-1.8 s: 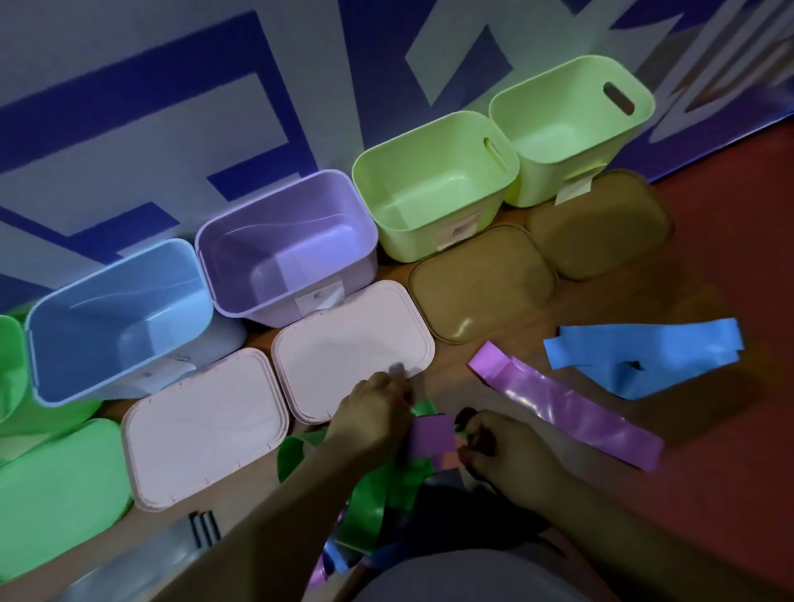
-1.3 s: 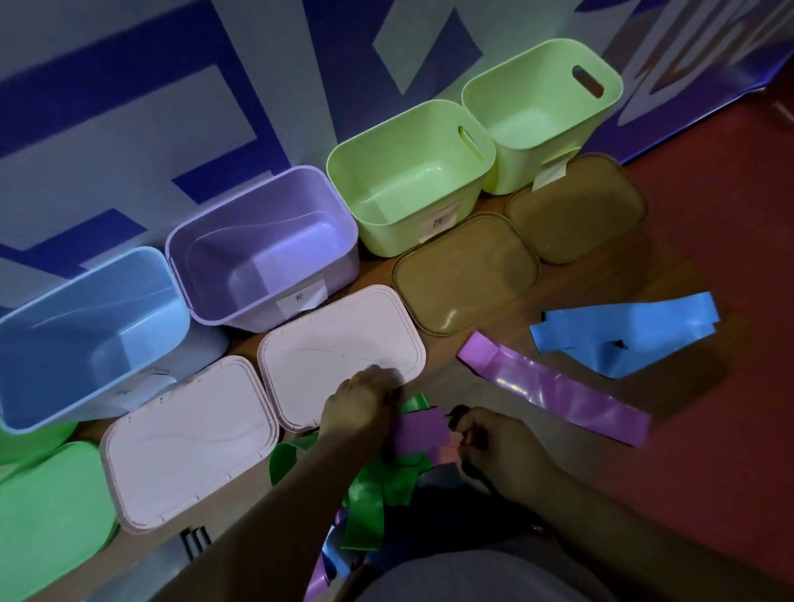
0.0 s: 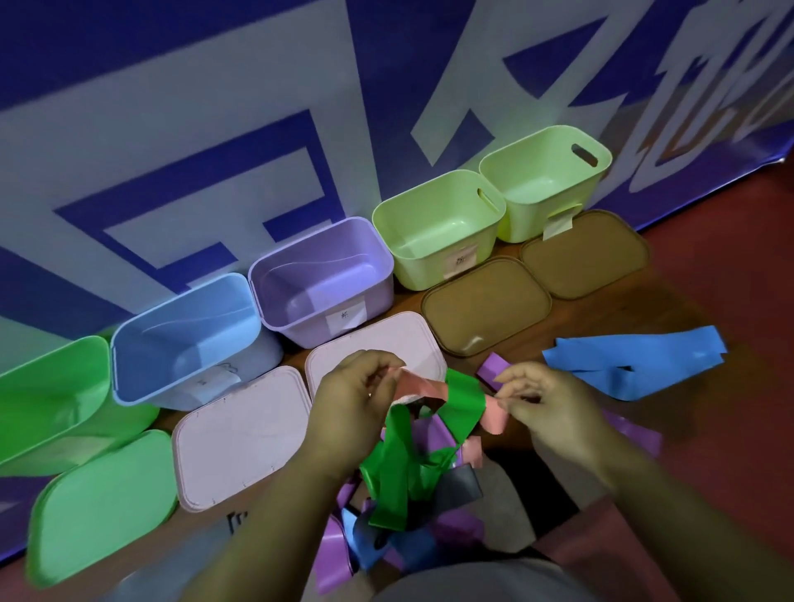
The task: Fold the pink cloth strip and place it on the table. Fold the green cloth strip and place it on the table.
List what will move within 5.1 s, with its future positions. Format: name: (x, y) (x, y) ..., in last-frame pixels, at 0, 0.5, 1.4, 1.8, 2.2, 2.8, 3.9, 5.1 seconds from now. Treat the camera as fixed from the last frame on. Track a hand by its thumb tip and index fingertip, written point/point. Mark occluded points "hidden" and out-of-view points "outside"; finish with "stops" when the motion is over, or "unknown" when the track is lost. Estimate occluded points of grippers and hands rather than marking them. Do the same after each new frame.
pink cloth strip: (432, 390) (426, 343) (418, 336) (408, 334) (370, 409) (288, 568) outside outside
green cloth strip: (462, 407) (453, 379) (454, 356) (460, 418) stops
left hand: (394, 374)/(401, 370) (370, 333)/(373, 328) (351, 336)/(357, 329) (337, 344)/(345, 340) (229, 431)/(230, 425) outside outside/(167, 581) (457, 437)/(446, 402)
right hand: (505, 405)/(498, 386) (508, 342)/(501, 330) (504, 344)/(501, 328) (493, 335)/(489, 322) (408, 423)/(394, 407) outside (327, 536)/(311, 526) (491, 429)/(486, 424)

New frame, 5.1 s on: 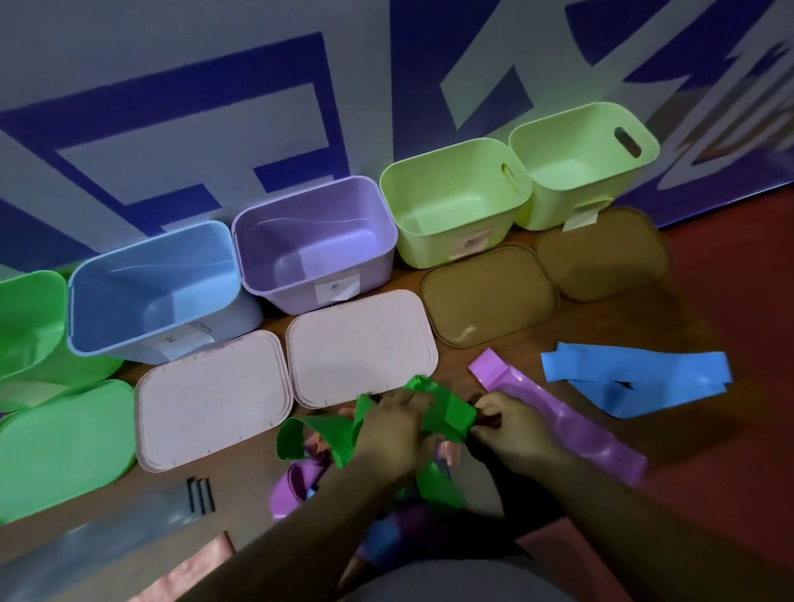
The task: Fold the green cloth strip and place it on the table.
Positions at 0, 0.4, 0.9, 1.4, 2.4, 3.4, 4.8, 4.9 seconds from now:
green cloth strip: (444, 411) (442, 407) (412, 390) (372, 402) (448, 445) (471, 439) stops
purple cloth strip: (421, 434) (421, 434) (421, 434) hidden hidden (428, 433) (385, 430) (381, 435)
left hand: (439, 436)/(433, 396) (430, 414)/(430, 411) (359, 372)/(369, 362) (259, 388)/(267, 378) (354, 384)/(369, 375) (403, 446)/(421, 415) (372, 430)/(381, 415) (366, 431)/(369, 427)
right hand: (476, 431)/(472, 426) (463, 424)/(463, 402) (463, 401)/(471, 394) (446, 441)/(447, 424) (536, 510)/(542, 496) (466, 462)/(477, 457) (402, 435)/(394, 420) (400, 437)/(391, 419)

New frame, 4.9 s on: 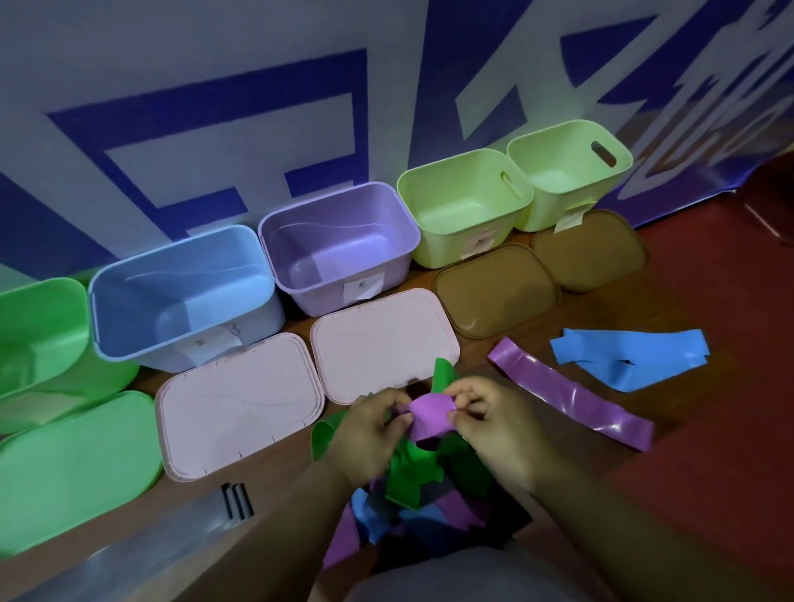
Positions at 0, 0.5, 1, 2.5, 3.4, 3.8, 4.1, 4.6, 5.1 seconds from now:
purple cloth strip: (429, 416) (422, 440) (461, 413) (601, 383) (607, 444) stops
purple cloth strip: (459, 509) (459, 509) (459, 509) (459, 509) (458, 506) (456, 509) (423, 501) (370, 514) (387, 454)
left hand: (411, 415)/(414, 411) (396, 426)/(399, 433) (419, 418)/(420, 394) (489, 369)/(485, 353) (439, 516)/(447, 501) (457, 546)/(464, 504) (419, 498)/(427, 502) (344, 486)/(333, 485) (361, 531)/(337, 502)
right hand: (452, 413)/(443, 396) (446, 400)/(444, 378) (508, 324)/(503, 300) (622, 437)/(625, 422) (480, 537)/(489, 517) (472, 503)/(477, 506) (442, 484)/(443, 481) (364, 491)/(362, 481) (397, 418)/(388, 423)

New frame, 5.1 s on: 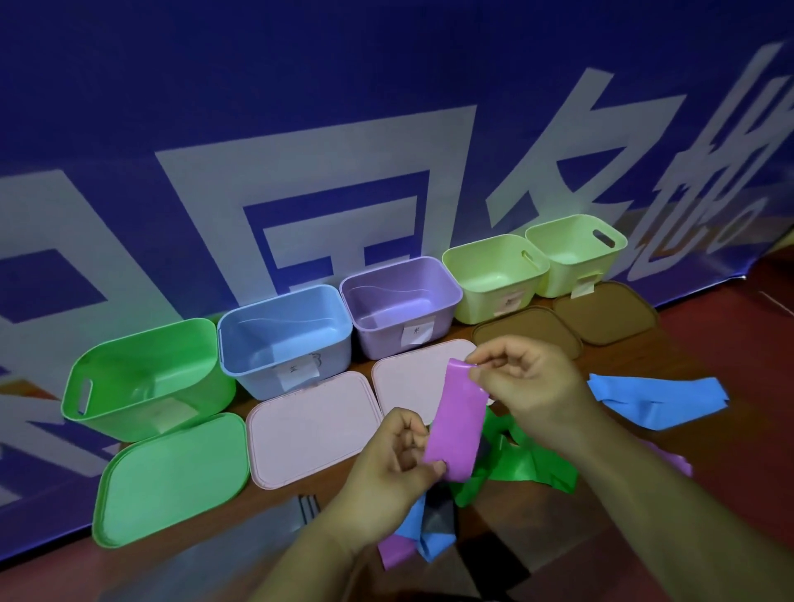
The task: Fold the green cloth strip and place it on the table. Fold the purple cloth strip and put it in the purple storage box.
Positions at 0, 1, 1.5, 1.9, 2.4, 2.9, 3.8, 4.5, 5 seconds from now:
purple cloth strip: (457, 422) (543, 447) (593, 428) (609, 429) (602, 434) stops
green cloth strip: (399, 453) (399, 453) (399, 453) (399, 453) (399, 453) (399, 453) (401, 442) (402, 422) (413, 387)
green cloth strip: (465, 434) (465, 434) (465, 434) (465, 434) (465, 434) (465, 434) (445, 438) (440, 423) (475, 384)
left hand: (443, 467)/(425, 446) (478, 473)/(480, 456) (521, 400)/(531, 389) (549, 389)/(552, 369) (496, 425)/(498, 403) (402, 484)/(398, 460) (401, 435)/(396, 425) (382, 417)/(391, 412) (406, 381)/(412, 369)
right hand: (470, 373)/(467, 367) (629, 400)/(623, 391) (684, 443)/(687, 444) (694, 470)/(694, 458) (592, 446)/(594, 436) (489, 468)/(483, 452) (437, 437)/(432, 420) (447, 416)/(439, 398) (488, 371)/(488, 349)

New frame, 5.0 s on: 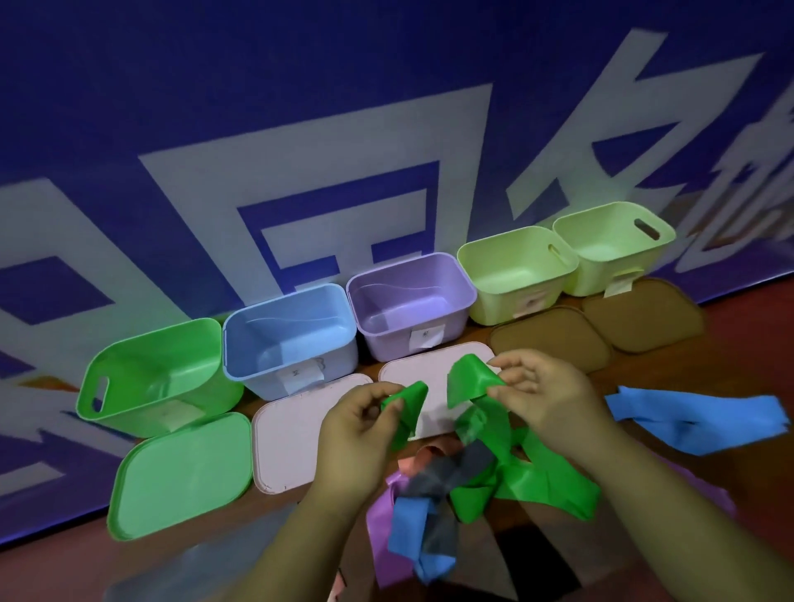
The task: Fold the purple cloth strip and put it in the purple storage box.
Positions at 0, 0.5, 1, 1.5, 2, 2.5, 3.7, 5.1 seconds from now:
green cloth strip: (406, 410) (519, 449) (492, 455) hidden hidden hidden hidden hidden
green cloth strip: (479, 403) (588, 436) (547, 456) (483, 435) stops
gray cloth strip: (447, 478) (451, 477) (456, 475) (460, 474) (459, 479) (456, 464) (360, 491) (228, 563)
purple cloth strip: (386, 534) (386, 534) (386, 534) (386, 534) (386, 534) (386, 534) (386, 534) (376, 519)
left hand: (396, 404)/(402, 393) (513, 411)/(527, 407) (484, 445)/(485, 430) (429, 477)/(433, 453) (440, 476)/(442, 440) (443, 473)/(441, 443) (294, 571)/(299, 515) (315, 542)/(315, 511)
right hand: (490, 396)/(489, 372) (612, 416)/(616, 387) (566, 445)/(570, 425) (490, 446)/(490, 430) (483, 450)/(480, 437) (469, 437)/(458, 426) (368, 424)/(359, 415) (403, 500)/(383, 476)

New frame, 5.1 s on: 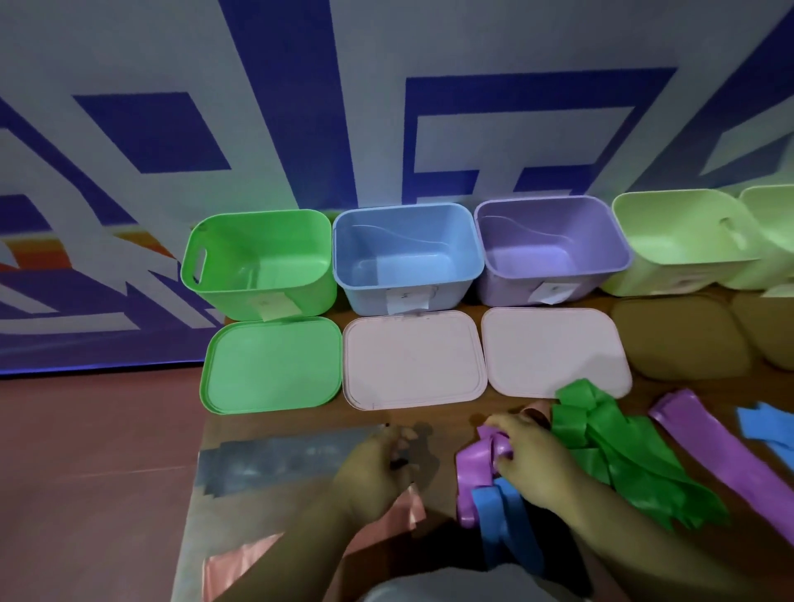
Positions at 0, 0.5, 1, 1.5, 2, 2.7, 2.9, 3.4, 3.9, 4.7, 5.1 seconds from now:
purple cloth strip: (478, 469) (492, 462) (504, 451) (578, 493) (773, 517) outside (791, 463) (771, 474) stops
blue cloth strip: (505, 524) (505, 524) (505, 524) (505, 524) (505, 524) (505, 524) (505, 524) (505, 524) (505, 524) (511, 559) (536, 521)
left hand: (412, 473)/(418, 445) (472, 471)/(478, 444) (466, 430)/(473, 420) (531, 462)/(539, 467) (670, 492)/(686, 477) (735, 434)/(750, 422) (727, 427)/(728, 407) (698, 423)/(693, 409) (559, 501)/(564, 462) (487, 568)/(500, 557) (508, 498)/(517, 507)
right hand: (506, 458)/(484, 427) (521, 452)/(504, 435) (539, 436)/(519, 417) (617, 478)/(601, 463) outside outside outside outside (646, 523)/(634, 502) (589, 594)/(570, 558) (616, 564)/(602, 531)

